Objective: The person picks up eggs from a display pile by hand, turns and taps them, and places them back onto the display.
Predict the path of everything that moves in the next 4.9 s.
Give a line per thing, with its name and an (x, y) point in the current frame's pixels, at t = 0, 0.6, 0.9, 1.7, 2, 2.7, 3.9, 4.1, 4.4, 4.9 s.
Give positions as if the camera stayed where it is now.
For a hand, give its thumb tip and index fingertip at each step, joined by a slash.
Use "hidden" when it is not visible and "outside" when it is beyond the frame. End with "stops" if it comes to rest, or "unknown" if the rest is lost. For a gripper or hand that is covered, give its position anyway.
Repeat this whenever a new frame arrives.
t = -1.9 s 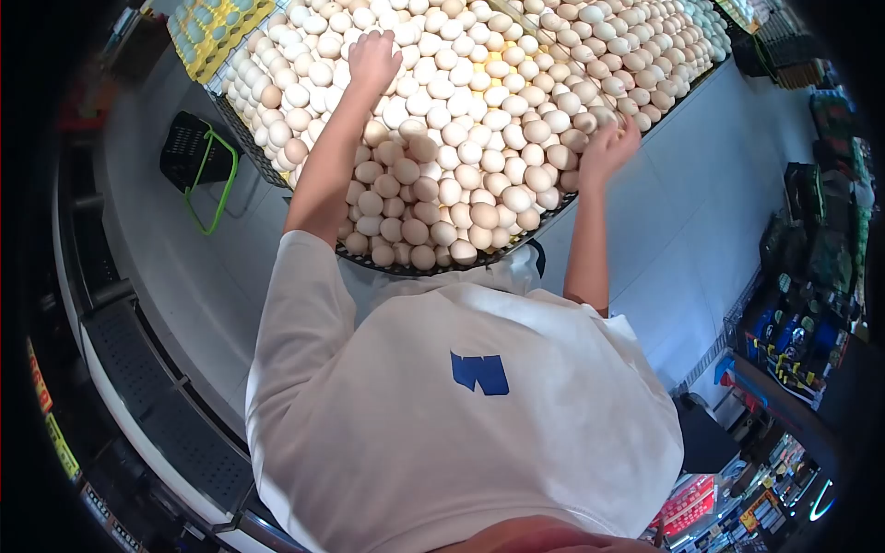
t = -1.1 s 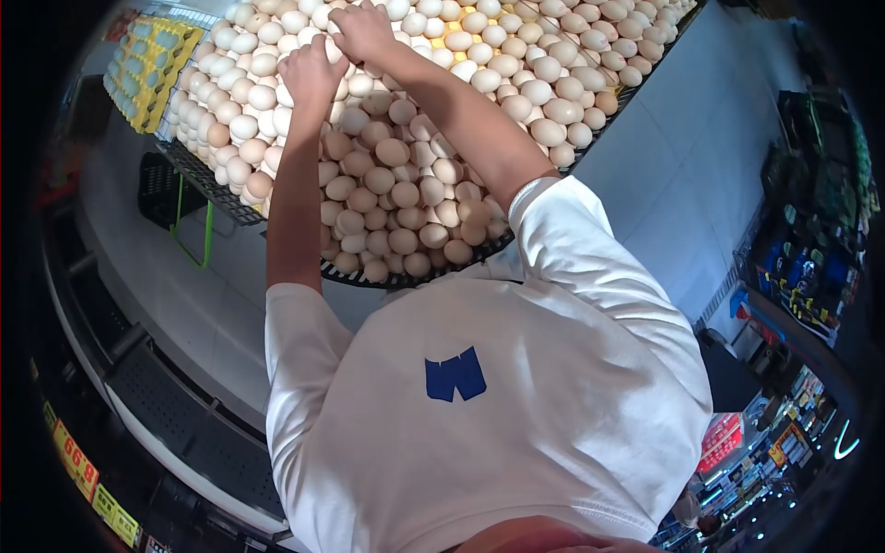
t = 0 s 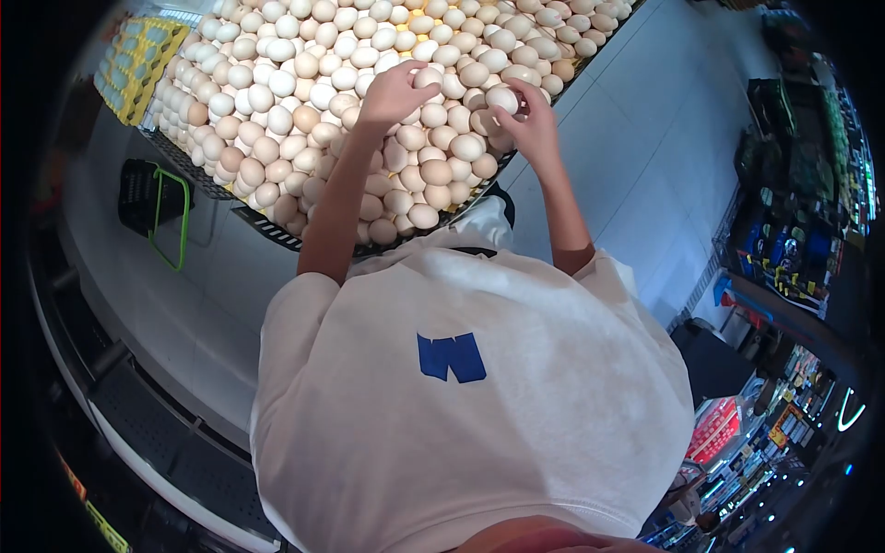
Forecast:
pale pinkish egg: (427, 80) (417, 76) (430, 83) (441, 93) (439, 92) (436, 94) hidden hidden hidden hidden
white egg: (502, 100) (448, 91) (459, 89) (465, 95) (463, 95) (467, 98) hidden hidden hidden hidden
left hand: (434, 91)/(423, 69) (424, 77)/(409, 67) (439, 87)/(421, 77) (446, 88)/(427, 83) (437, 98)/(432, 83) (425, 110)/(425, 97) (302, 220)/(310, 216) (287, 213)/(296, 208) (275, 207)/(283, 202) (248, 181)/(255, 175)
right hand: (494, 107)/(503, 85) (442, 107)/(444, 89) (459, 98)/(466, 78) (465, 106)/(467, 85) (462, 107)/(466, 87) (516, 100)/(518, 96) (482, 194)/(505, 182) (447, 213)/(482, 207) (443, 202)/(481, 196) (306, 99)/(319, 87)

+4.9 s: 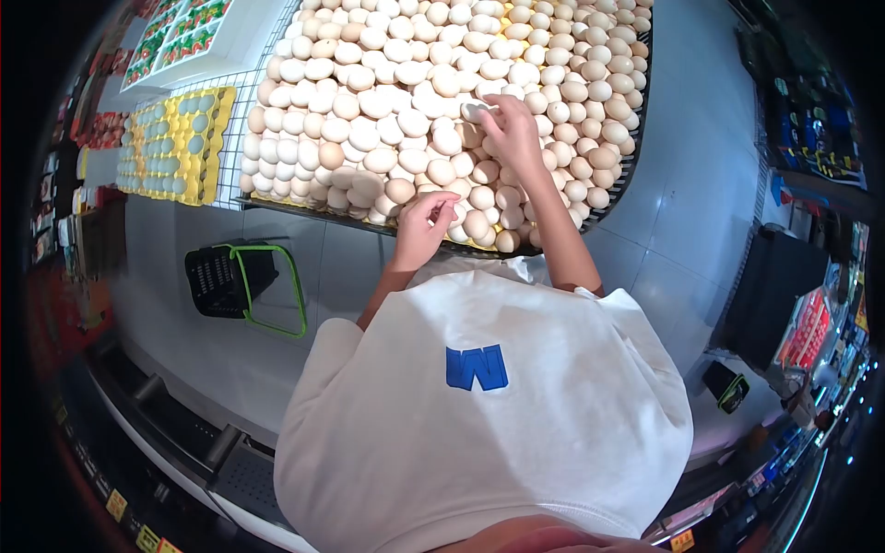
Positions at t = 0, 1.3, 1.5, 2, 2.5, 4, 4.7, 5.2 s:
white egg: (473, 112) (596, 112) (597, 110) (571, 111) hidden hidden hidden hidden
white egg: hidden (407, 68) (407, 68) (407, 68) (407, 72) (583, 131) hidden hidden
white egg: hidden (429, 104) (429, 104) (429, 104) (429, 104) (429, 104) (427, 101) (457, 96)
left hand: (449, 203)/(454, 196) (372, 114)/(383, 109) (376, 120)/(386, 115) (381, 130)/(392, 123) (377, 134)/(386, 126) (379, 150)/(389, 143) stops
right hand: (482, 114)/(488, 102) (595, 122)/(599, 102) (596, 122)/(596, 102) (570, 103)/(576, 91) (407, 86)/(407, 62) (585, 146)/(595, 122) (433, 117)/(429, 93) (454, 113)/(463, 87)

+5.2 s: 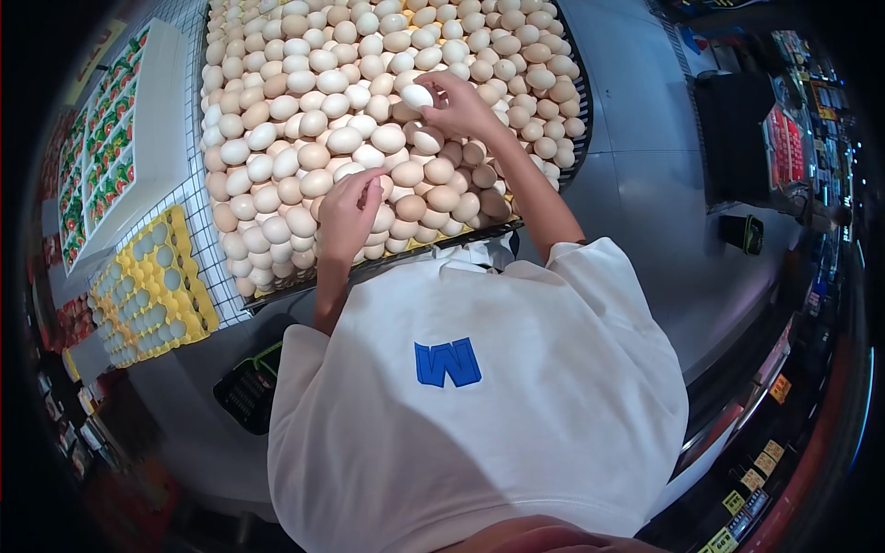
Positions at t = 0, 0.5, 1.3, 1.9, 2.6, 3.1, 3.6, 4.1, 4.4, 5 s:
white egg: (416, 95) (543, 100) (543, 115) hidden hidden hidden hidden hidden hidden hidden
cream egg: (389, 138) (389, 138) (389, 138) (384, 140) (545, 95) (542, 95) (537, 95) hidden hidden hidden
cream egg: (344, 140) (344, 140) (344, 140) (344, 140) (344, 140) (344, 140) (344, 140) (344, 140) (340, 144) (495, 81)
right hand: (422, 112)/(416, 84) (545, 109)/(551, 92) (540, 118)/(543, 103) (389, 155)/(380, 125) (546, 106)/(548, 83) (548, 106)/(542, 86) (540, 103)/(537, 85) (358, 146)/(350, 123) (349, 156)/(336, 135) (492, 95)/(496, 70)

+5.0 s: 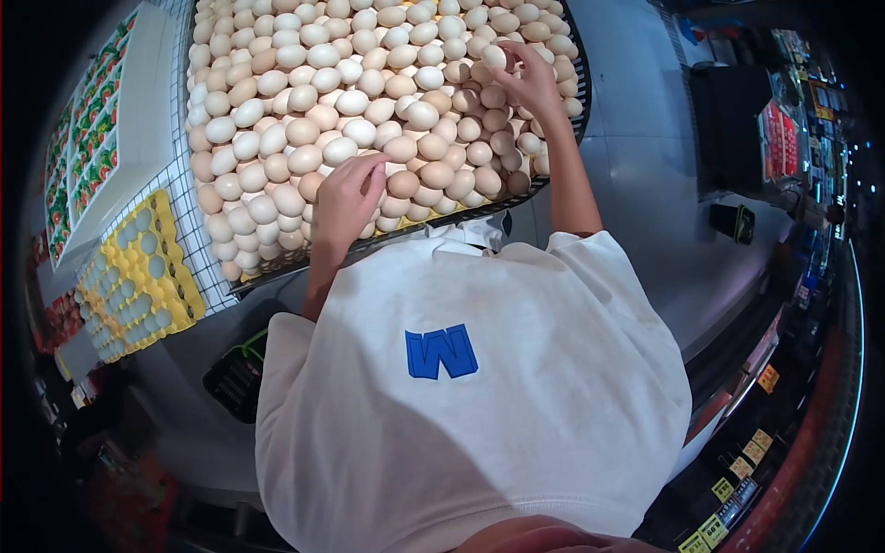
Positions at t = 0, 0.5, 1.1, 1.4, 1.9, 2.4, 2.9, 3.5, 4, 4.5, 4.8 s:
cream egg: (494, 57) (509, 71) hidden hidden hidden hidden hidden hidden hidden hidden hidden
white egg: (351, 102) (351, 102) (351, 102) (346, 102) (369, 80) (493, 4) (456, 7) (455, 4) (449, 4) outside outside
left hand: (380, 169)/(385, 159) (376, 169)/(381, 159) (380, 168)/(385, 157) (368, 172)/(371, 163) (369, 170)/(374, 159) (382, 179)/(386, 170) (386, 178)/(393, 170) (384, 172)/(389, 165) (381, 169)/(386, 161) (378, 169)/(383, 162) (407, 183)/(412, 174)
right hand: (490, 70)/(495, 46) (515, 82)/(508, 59) (385, 87)/(382, 70) (348, 117)/(338, 98) (366, 90)/(362, 68) outside (461, 16)/(450, 1) (466, 12)/outside (463, 12)/outside (461, 5)/outside outside

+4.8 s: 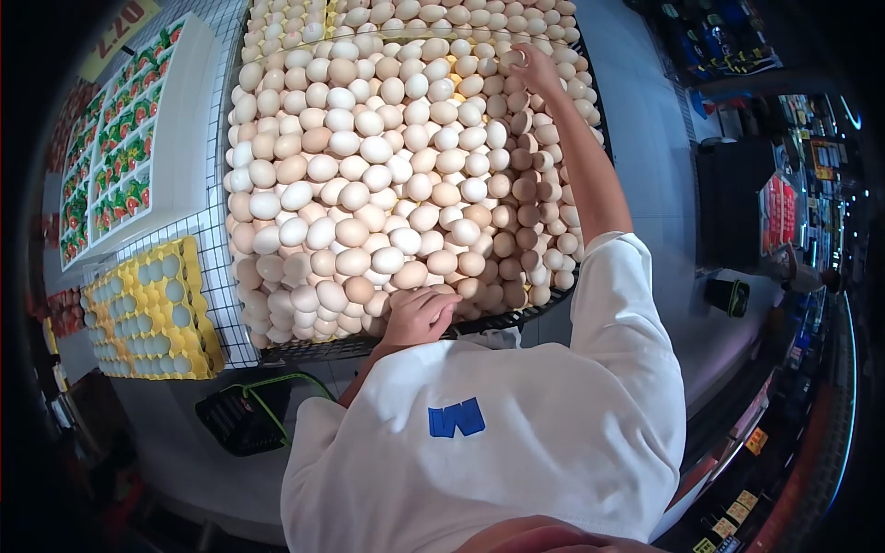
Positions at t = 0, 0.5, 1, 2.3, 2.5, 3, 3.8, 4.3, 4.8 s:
white egg: (513, 58) (500, 50) (462, 61) (513, 69) (507, 70) (503, 70) hidden hidden hidden
white egg: (376, 149) (376, 149) (376, 149) (376, 149) (376, 149) (376, 149) (373, 148) (414, 119) (523, 82)
left hand: (450, 305)/(456, 297) (449, 298)/(456, 289) (449, 294)/(455, 287) stops
right hand: (508, 68)/(511, 47) (499, 59)/(496, 39) (461, 60)/(459, 40) (506, 77)/(509, 58) (507, 81)/(503, 61) (505, 80)/(497, 60) (372, 162)/(360, 137) (411, 131)/(406, 109) (510, 88)/(514, 73)

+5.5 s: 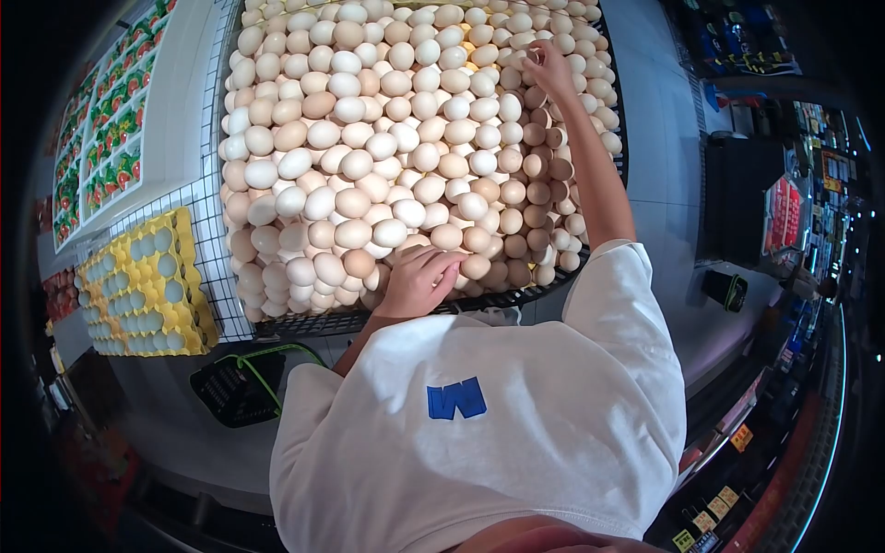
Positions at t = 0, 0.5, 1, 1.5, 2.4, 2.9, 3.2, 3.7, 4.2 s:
white egg: (350, 111) (350, 111) (350, 111) (369, 100) (518, 81) hidden hidden hidden hidden
cream egg: (355, 165) (355, 165) (355, 165) (355, 165) (355, 165) (355, 165) (355, 165) (362, 160) (543, 100)
right hand: (521, 60)/(529, 47) (519, 60)/(528, 47) (382, 115)/(380, 96) (365, 111)/(371, 90) (523, 93)/(515, 71) (484, 95)/(480, 79) (379, 166)/(361, 149) (370, 176)/(349, 153) (535, 109)/(541, 89)

